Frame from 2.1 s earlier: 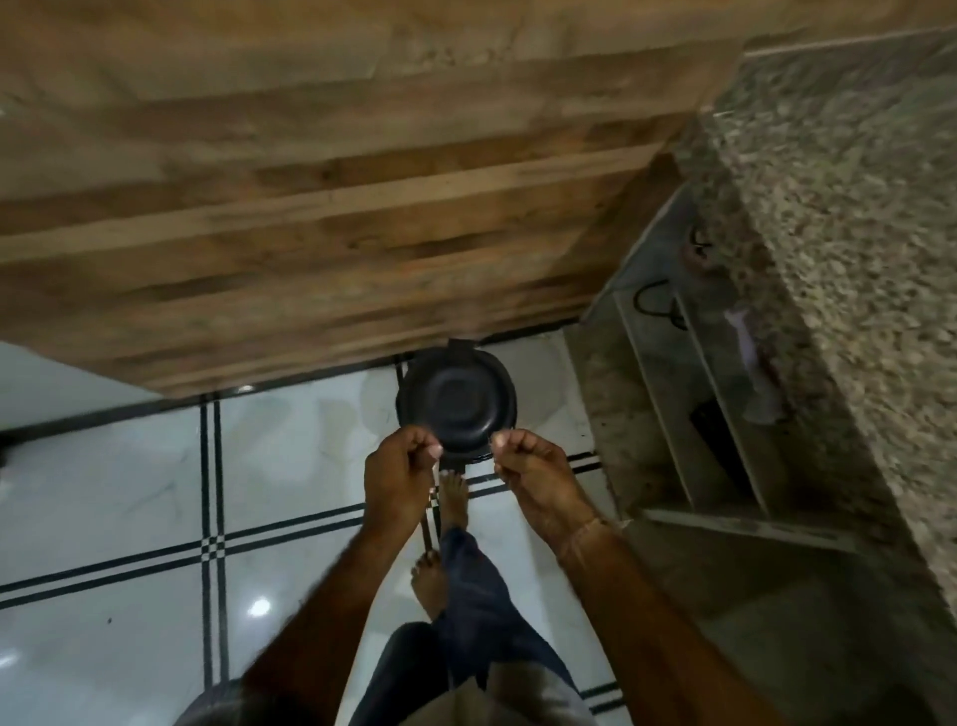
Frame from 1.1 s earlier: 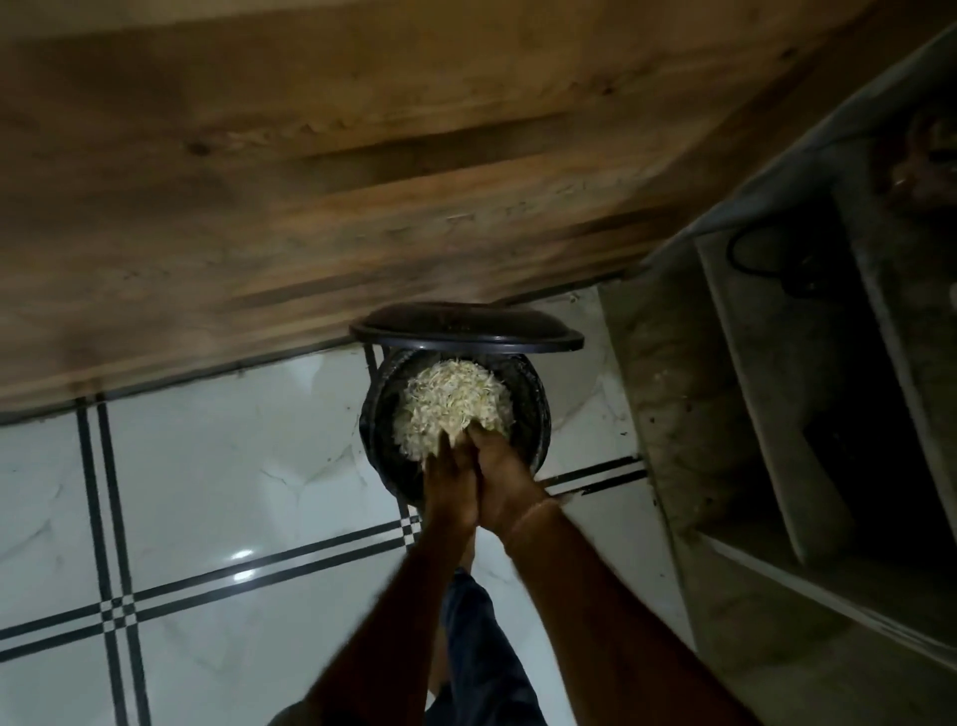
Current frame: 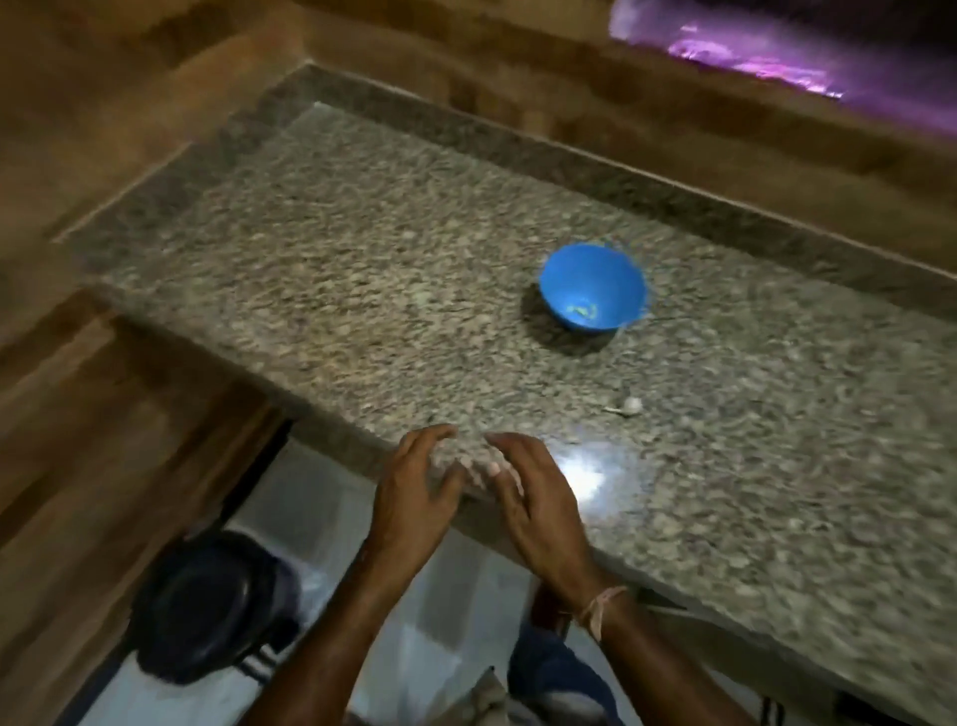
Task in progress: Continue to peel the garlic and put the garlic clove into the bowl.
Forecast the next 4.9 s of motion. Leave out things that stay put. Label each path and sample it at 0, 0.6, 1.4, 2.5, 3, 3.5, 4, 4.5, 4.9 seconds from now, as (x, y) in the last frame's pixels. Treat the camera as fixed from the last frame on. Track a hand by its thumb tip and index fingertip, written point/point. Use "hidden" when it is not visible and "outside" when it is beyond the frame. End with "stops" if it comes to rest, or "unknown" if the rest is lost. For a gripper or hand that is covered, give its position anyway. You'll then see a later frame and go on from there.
small garlic clove: hidden hidden hidden (672, 451) (661, 466) (651, 487) (651, 485) (638, 466) (640, 464)
left hand: (460, 462)/(457, 430) (564, 434)/(582, 437) (627, 348)/(630, 337) (664, 450)/(670, 447) (661, 465)/(659, 473) (626, 479)/(624, 452) (625, 478)/(621, 454) (639, 461)/(642, 478) (638, 452)/(634, 473)
right hand: (496, 458)/(485, 435) (668, 430)/(659, 400) (668, 414)/(660, 399) (673, 456)/(671, 452) (666, 466)/(669, 464) (662, 488)/(655, 489) (661, 485)/(657, 489) (648, 471)/(644, 471) (647, 468)/(647, 475)

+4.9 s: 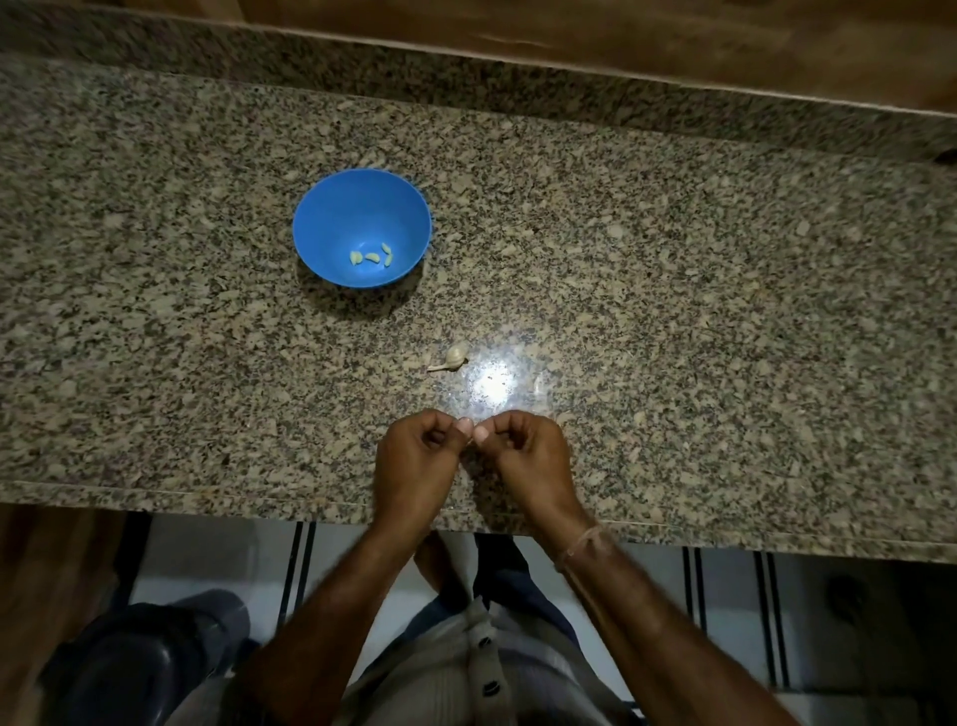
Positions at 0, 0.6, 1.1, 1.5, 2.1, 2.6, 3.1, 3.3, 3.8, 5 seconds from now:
small garlic clove: (473, 430) (480, 424) (482, 427) (487, 419) (481, 417) (496, 413) stops
left hand: (466, 418)/(467, 444) (469, 415)/(464, 443) (471, 416)/(470, 443) (478, 408)/(478, 434) (473, 404)/(484, 427) (490, 413)/(497, 421) (486, 412)/(493, 418) (484, 415)/(489, 423) (488, 409)/(491, 402) (495, 411)/(498, 413)
right hand: (482, 430)/(482, 439) (480, 420)/(482, 433) (488, 427)/(488, 440) (490, 420)/(486, 432) (487, 421)/(478, 427) (498, 412)/(491, 414) (487, 418)/(480, 419) (490, 420)/(489, 419) (499, 407)/(495, 419) (510, 397)/(505, 417)

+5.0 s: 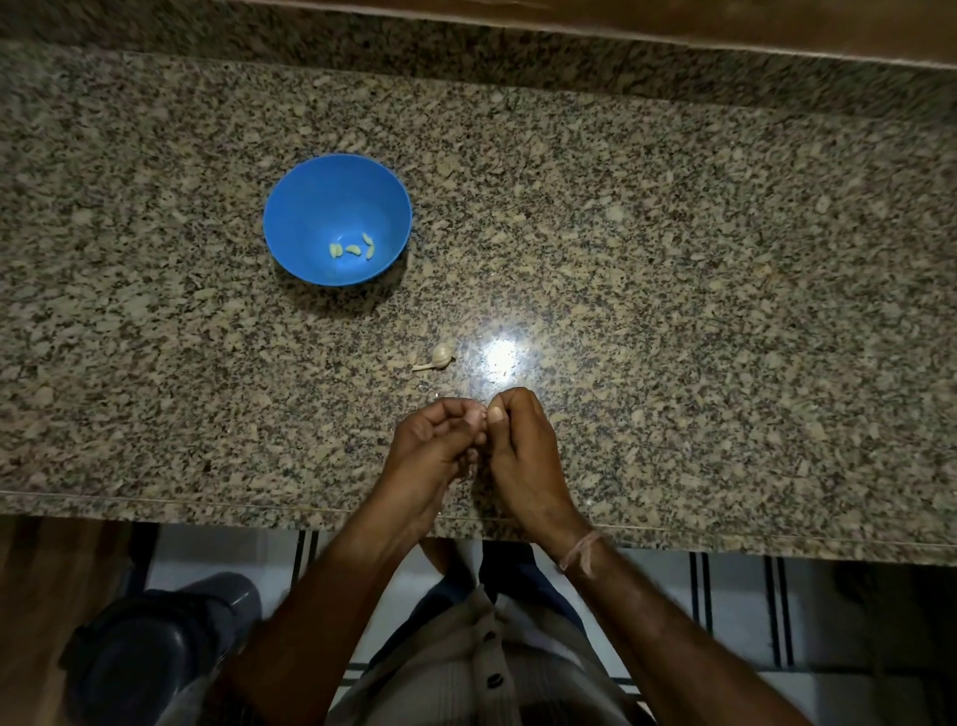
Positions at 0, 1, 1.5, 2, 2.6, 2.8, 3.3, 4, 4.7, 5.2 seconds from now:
left hand: (481, 415)/(484, 417) (470, 405)/(483, 413) (466, 398)/(475, 410) (462, 401)/(476, 397) (475, 407)/(479, 400) (477, 404)/(478, 403) (483, 407)/(482, 408) (480, 406)/(484, 407) (475, 399)/(475, 382) (470, 397)/(473, 410)
right hand: (496, 402)/(492, 421) (485, 417)/(482, 404) (489, 409)/(479, 404) (493, 413)/(489, 403) (491, 409)/(491, 403) (490, 409)/(489, 403) (495, 411)/(487, 410) (496, 409)/(491, 405) (499, 405)/(488, 407) (505, 404)/(498, 408)

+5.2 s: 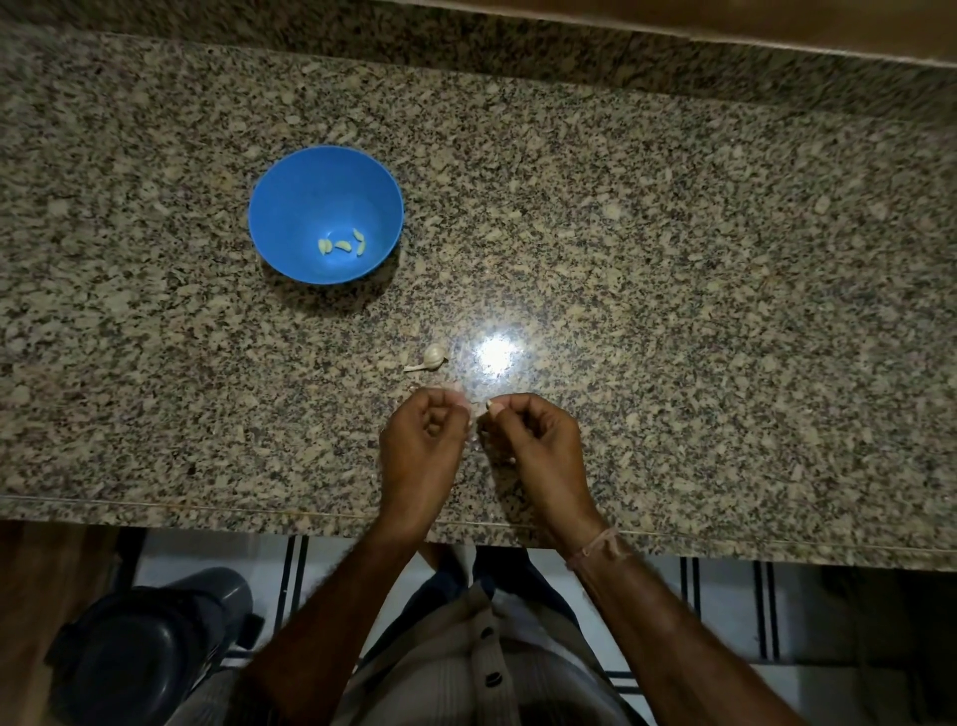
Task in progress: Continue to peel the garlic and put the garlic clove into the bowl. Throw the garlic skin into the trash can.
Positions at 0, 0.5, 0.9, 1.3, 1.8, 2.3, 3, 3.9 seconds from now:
small garlic clove: (487, 406) (436, 403) hidden hidden hidden hidden hidden hidden
bits of garlic skin: (462, 404) (425, 431) (407, 456) (430, 443) (449, 408) (435, 431) (429, 448) outside
left hand: (463, 400)/(465, 414) (435, 443)/(429, 446) (422, 455)/(415, 457) (440, 444)/(430, 431) (440, 410)/(448, 392) (420, 422)/(440, 433) (408, 467)/(428, 466) outside
right hand: (499, 407)/(491, 412) (444, 401)/(443, 403) (444, 390)/(435, 384) (485, 421)/(474, 397) (467, 407)/(459, 396) (502, 405)/(496, 419) (506, 426)/(506, 438) outside

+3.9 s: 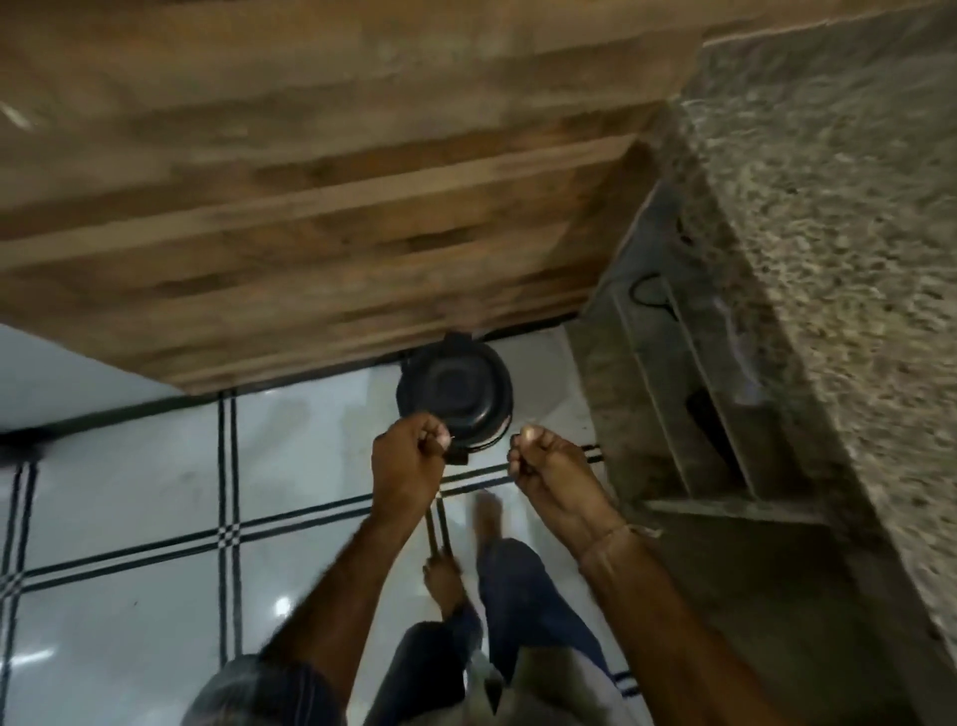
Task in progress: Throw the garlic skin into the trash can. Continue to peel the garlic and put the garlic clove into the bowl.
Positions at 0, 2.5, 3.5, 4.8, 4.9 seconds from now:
left hand: (433, 444)/(445, 445) outside outside outside outside
right hand: (518, 440)/(519, 443) outside outside outside outside

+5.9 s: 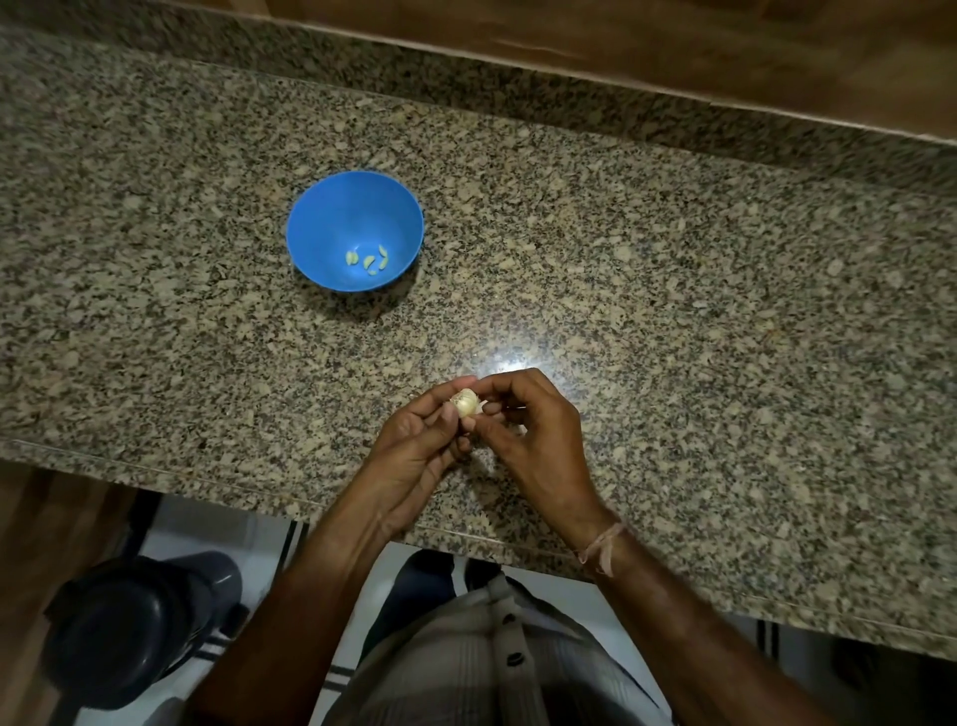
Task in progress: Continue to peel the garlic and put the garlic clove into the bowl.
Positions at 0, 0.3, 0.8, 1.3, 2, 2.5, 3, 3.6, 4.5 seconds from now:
garlic bulb with stem: (467, 403) (467, 416) (466, 413) (476, 420) (431, 381) stops
small garlic clove: hidden hidden hidden hidden (492, 430) (491, 437) (487, 439) (482, 440) (456, 439)
left hand: (458, 402)/(472, 382) (465, 418)/(476, 393) (462, 418)/(466, 390) (469, 421)/(480, 398) (447, 410)/(434, 377) (457, 443)/(440, 429) (458, 442)/(438, 427) (456, 439)/(442, 430) (451, 428)/(452, 452)
right hand: (469, 415)/(476, 390) (470, 419)/(478, 410) (472, 419)/(474, 404) (486, 415)/(487, 411) (492, 435)/(496, 433) (486, 445)/(491, 439) (487, 445)/(488, 443) (497, 449)/(482, 446) (463, 436)/(464, 450)

